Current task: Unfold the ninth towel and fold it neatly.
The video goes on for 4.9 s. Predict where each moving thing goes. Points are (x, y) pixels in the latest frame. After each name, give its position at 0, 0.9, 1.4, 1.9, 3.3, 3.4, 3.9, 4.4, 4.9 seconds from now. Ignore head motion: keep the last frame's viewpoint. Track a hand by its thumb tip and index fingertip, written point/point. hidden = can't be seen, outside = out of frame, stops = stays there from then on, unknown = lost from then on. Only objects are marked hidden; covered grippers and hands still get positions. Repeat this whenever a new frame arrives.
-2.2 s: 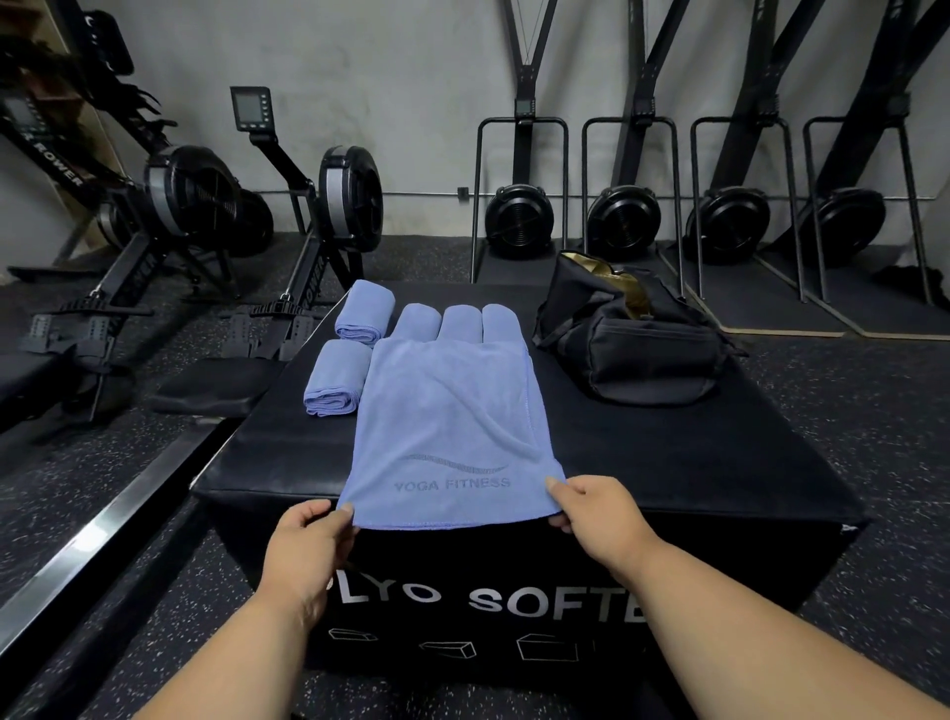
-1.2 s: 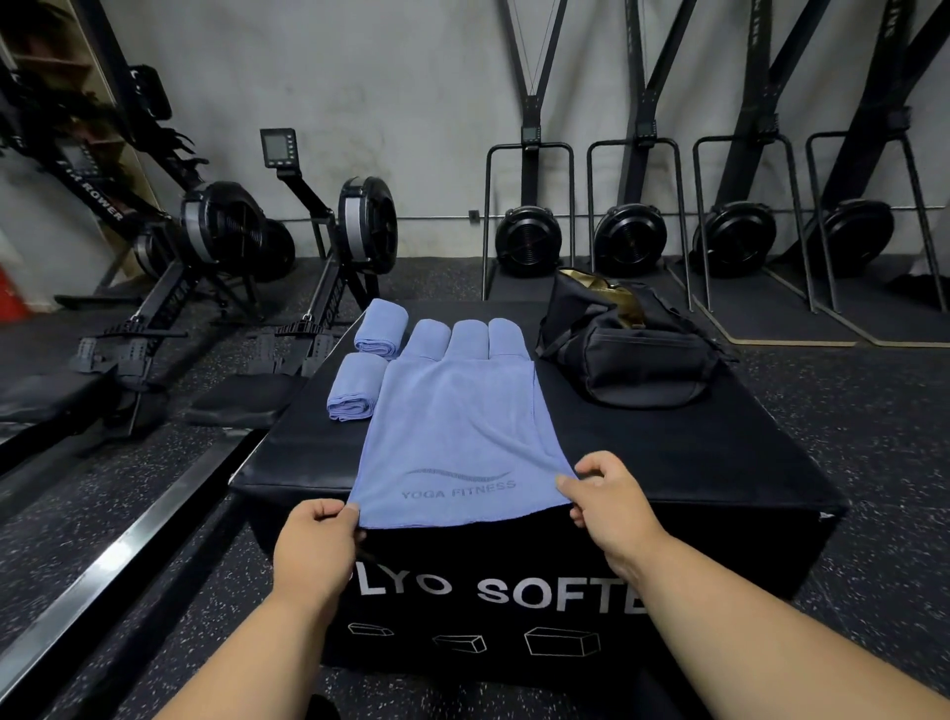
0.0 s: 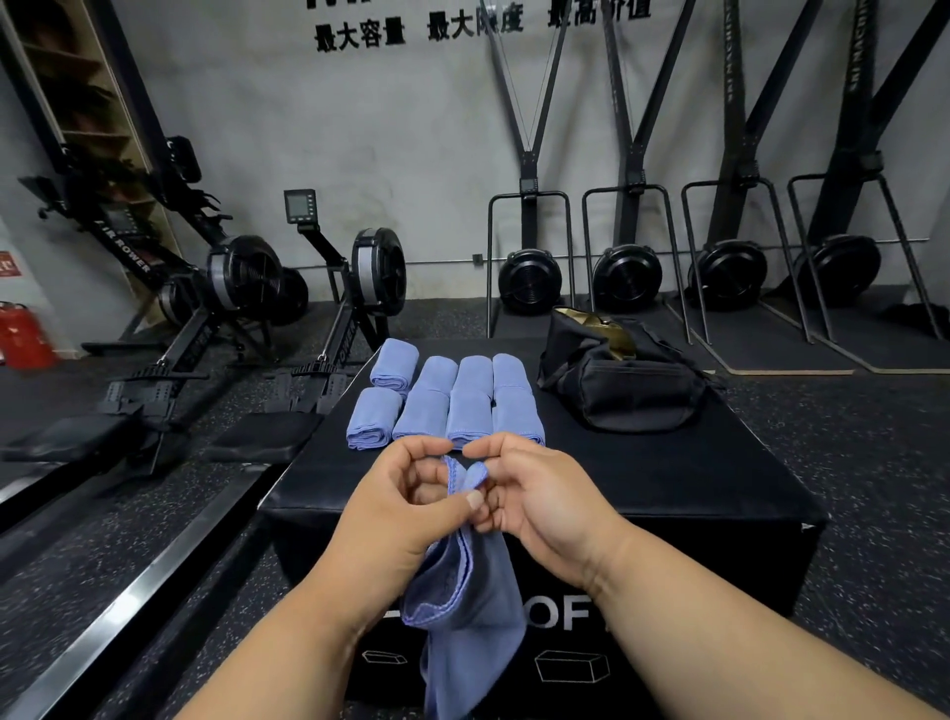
blue Yoga Fitness towel: (466, 594) (453, 595) (426, 552) (399, 565) (493, 474) (493, 495) (493, 498) (493, 487) (486, 492)
left hand: (473, 506)/(456, 460) (440, 503)/(418, 464) (414, 474)/(399, 430) (372, 469)/(350, 416) (399, 446)/(396, 425) (404, 465)/(390, 441) (405, 473)/(395, 461) stops
right hand: (487, 477)/(460, 461) (449, 485)/(454, 488) (444, 542)/(436, 497) (455, 620)/(438, 582) (606, 446)/(586, 429) (589, 468)/(574, 433) (575, 444)/(565, 421) (571, 434)/(566, 412) (567, 447)/(575, 430)

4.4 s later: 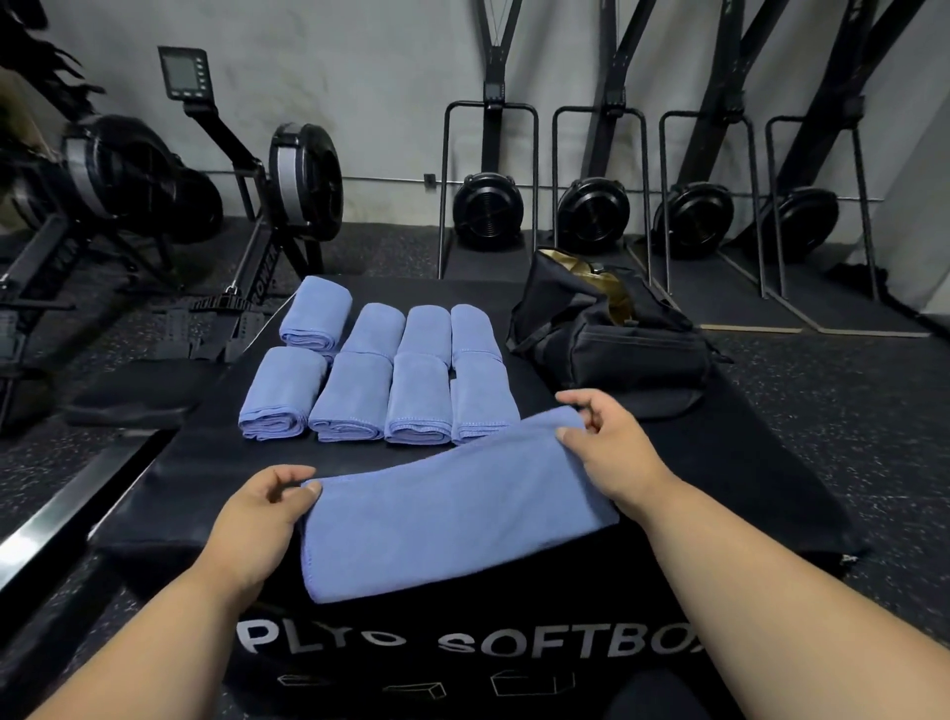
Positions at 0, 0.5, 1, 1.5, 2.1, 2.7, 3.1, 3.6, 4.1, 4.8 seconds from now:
blue Yoga Fitness towel: (453, 508) (442, 512) (456, 537) (420, 385) (408, 444) (427, 445) (435, 460) stops
left hand: (321, 486)/(317, 477) (327, 483)/(308, 472) (327, 552)/(342, 532) (346, 497)/(313, 440) (350, 563)/(331, 531) (347, 558)/(360, 534) (376, 572)/(378, 571) (378, 526)/(383, 532) (384, 497)/(378, 491) (388, 545)/(410, 497)
right hand: (564, 433)/(558, 402) (554, 446)/(563, 421) (586, 482)/(598, 475) (510, 271)/(494, 241) (412, 575)/(406, 508) (473, 536)/(470, 533) (492, 585)/(472, 557) (487, 524)/(499, 541) (485, 504)/(487, 464) (472, 560)/(463, 494)

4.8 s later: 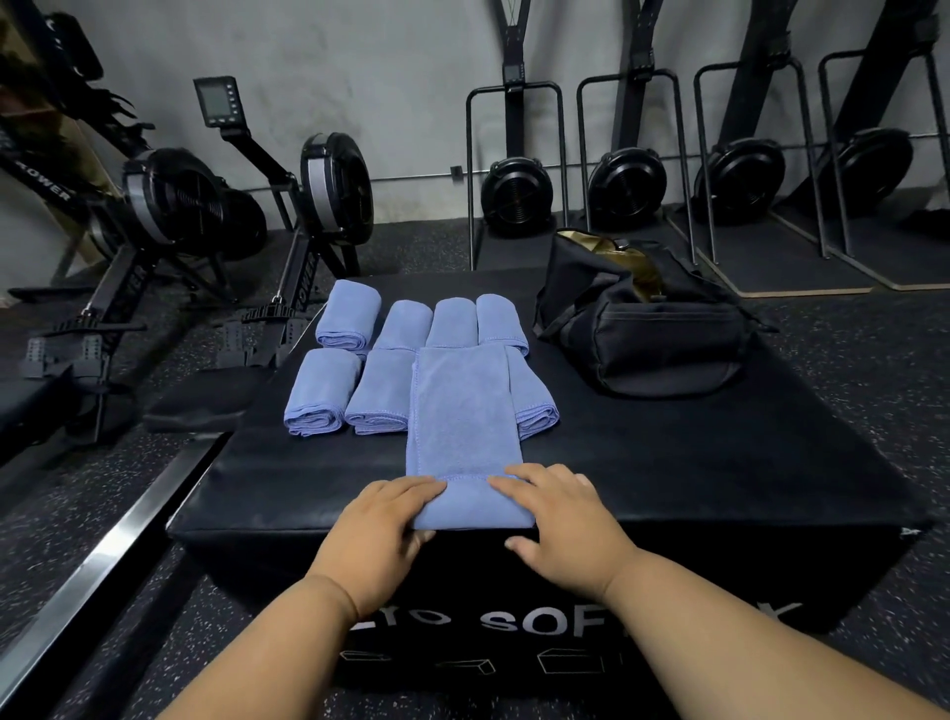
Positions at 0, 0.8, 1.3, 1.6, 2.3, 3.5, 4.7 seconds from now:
blue Yoga Fitness towel: (466, 442) (464, 478) (464, 473) (471, 483) (467, 481) (469, 494) (325, 372)
folded blue towel: (322, 390) (322, 390) (322, 390) (322, 390) (322, 390) (322, 390) (313, 422)
left hand: (422, 529)/(440, 483) (418, 500)/(417, 488) (437, 559)/(446, 496) (422, 529)/(449, 502) (414, 448)/(412, 462) (450, 486)/(459, 489) (313, 370)/(317, 387)
right hand: (501, 541)/(490, 479) (508, 496)/(552, 529) (500, 515)/(489, 488) (526, 531)/(507, 491) (512, 439)/(538, 482) (478, 433)/(483, 421) (425, 423)/(425, 413)

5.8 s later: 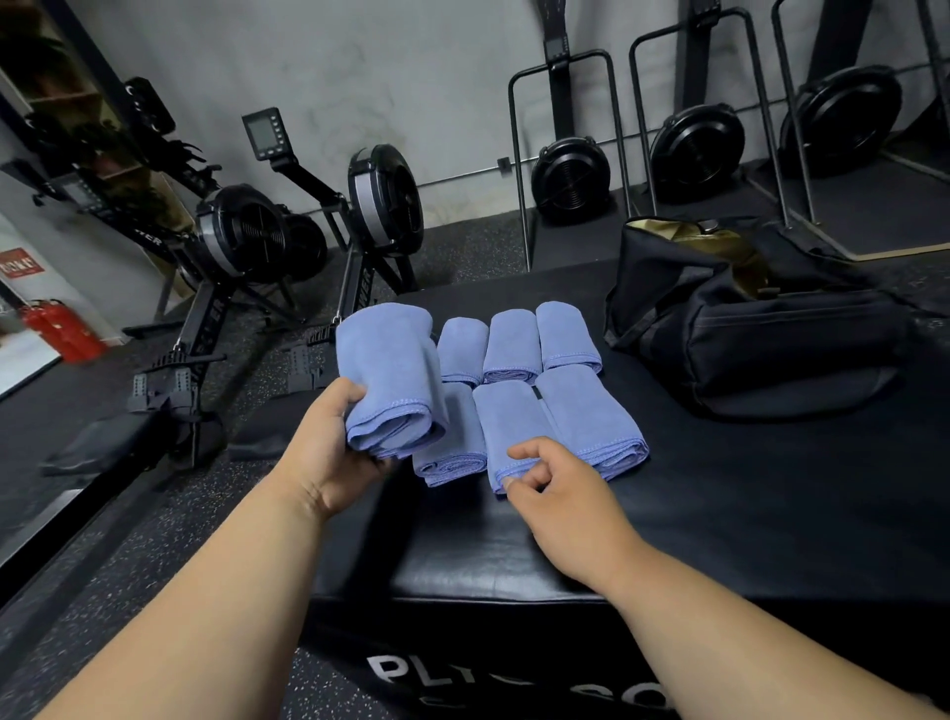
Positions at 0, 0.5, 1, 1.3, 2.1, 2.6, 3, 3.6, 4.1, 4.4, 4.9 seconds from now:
blue Yoga Fitness towel: (386, 364) (435, 382) (445, 384) (449, 383) (450, 402) (424, 504) (430, 532) (508, 498) (605, 494) (637, 530) (676, 595)
folded blue towel: (404, 435) (443, 439) (450, 441) (453, 440) (457, 467) (448, 598) (438, 643) (513, 627) (605, 498) (655, 427) (707, 525)
folded blue towel: (456, 441) (456, 441) (462, 462) (462, 462) (465, 491) (452, 632) (437, 693) (538, 572) (626, 466) (681, 399) (742, 484)
left hand: (376, 395)/(402, 388) (423, 394)/(436, 398) (436, 396)/(444, 413) (443, 399)/(453, 411) (439, 428)/(459, 432) (412, 531)/(449, 523) (412, 529)/(457, 547) (490, 493)/(525, 513) (619, 486)/(553, 406) (653, 523)/(607, 383) (662, 583)/(668, 432)
right hand: (511, 478)/(508, 456) (540, 471)/(537, 450) (552, 470)/(549, 449) (548, 475)/(545, 453) (521, 475)/(522, 457) (435, 511)/(470, 483) (438, 550)/(438, 545) (523, 535)/(525, 469) (617, 528)/(619, 433) (663, 545)/(717, 378) (710, 622)/(718, 404)

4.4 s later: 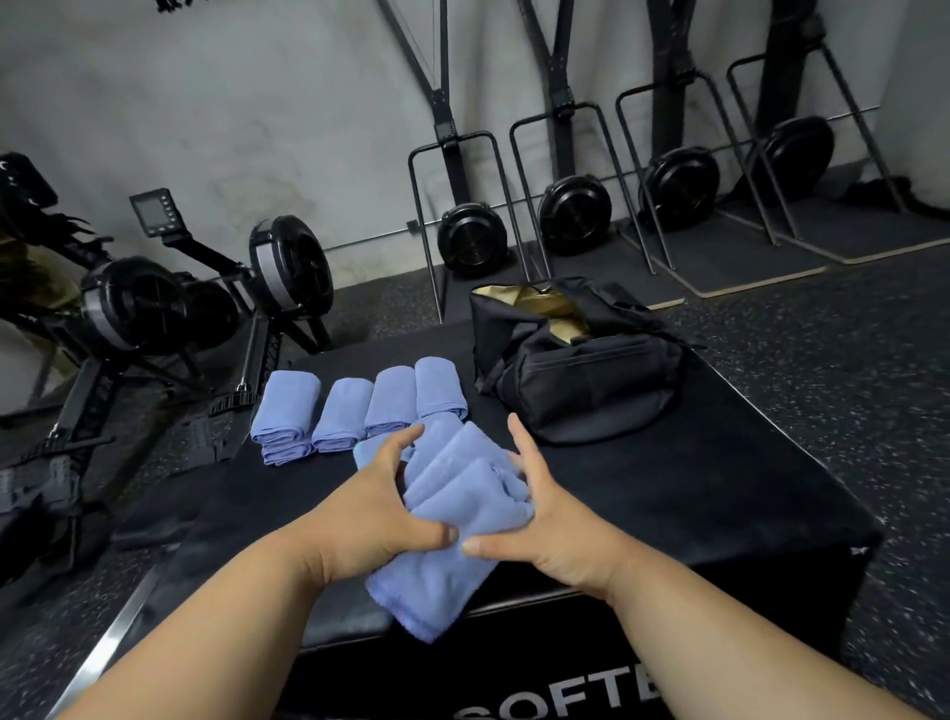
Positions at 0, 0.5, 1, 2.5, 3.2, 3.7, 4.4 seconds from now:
blue Yoga Fitness towel: (448, 546) (487, 597) (481, 598) (481, 514) (476, 522) (478, 580) (541, 500)
folded blue towel: (450, 460) (502, 533) (492, 530) (468, 421) (463, 455) (468, 526) (543, 450)
folded blue towel: (432, 438) (498, 496) (484, 492) (458, 408) (446, 423) (462, 491) (545, 410)
left hand: (455, 538)/(432, 428) (484, 589)/(489, 462) (480, 592)/(477, 478) (483, 523)/(450, 445) (456, 556)/(387, 439) (454, 597)/(449, 442) (496, 448)/(494, 397)
right hand: (459, 554)/(509, 415) (505, 613)/(512, 435) (515, 583)/(508, 450) (473, 535)/(499, 434) (500, 533)/(487, 399) (510, 582)/(474, 452) (575, 500)/(579, 442)

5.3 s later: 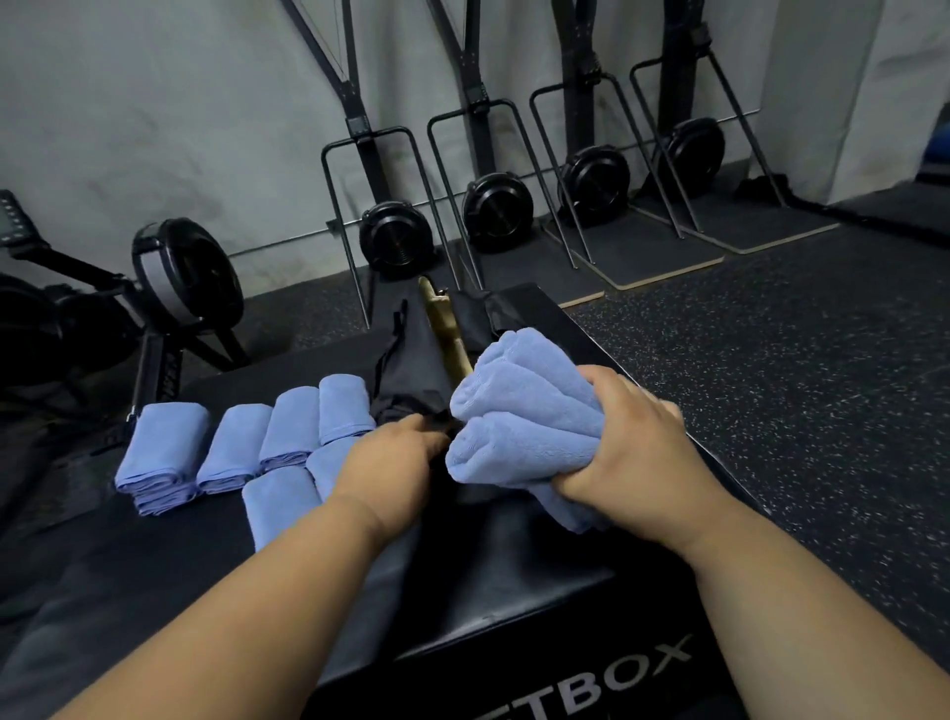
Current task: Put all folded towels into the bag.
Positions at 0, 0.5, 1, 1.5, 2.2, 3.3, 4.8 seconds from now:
blue Yoga Fitness towel: (520, 454) (463, 444) (482, 418) (399, 442) (493, 427) (459, 432) (427, 430)
folded blue towel: (522, 395) (504, 378) (513, 334) (420, 401) hidden (495, 399) (472, 418)
folded blue towel: (531, 355) (528, 358) (533, 335) (434, 389) hidden (542, 418) (516, 436)
folded blue towel: (282, 505) (282, 505) (282, 505) (282, 505) (282, 505) (282, 505) (262, 501)
black duffel bag with gold lining: (448, 364) (423, 552) (475, 528) (433, 530) (462, 519) (462, 524) (472, 517)
left hand: (427, 465)/(445, 461) (416, 668)/(415, 612) (395, 486)/(380, 508) (319, 461)/(294, 489) (331, 461)/(309, 496) (323, 487)/(317, 513) (248, 516)/(264, 513)
right hand: (552, 468)/(561, 389) (483, 469)/(520, 408) (487, 450)/(504, 422) (403, 467)/(447, 425) (500, 430)/(537, 383) (490, 492)/(441, 429) (420, 477)/(421, 441)

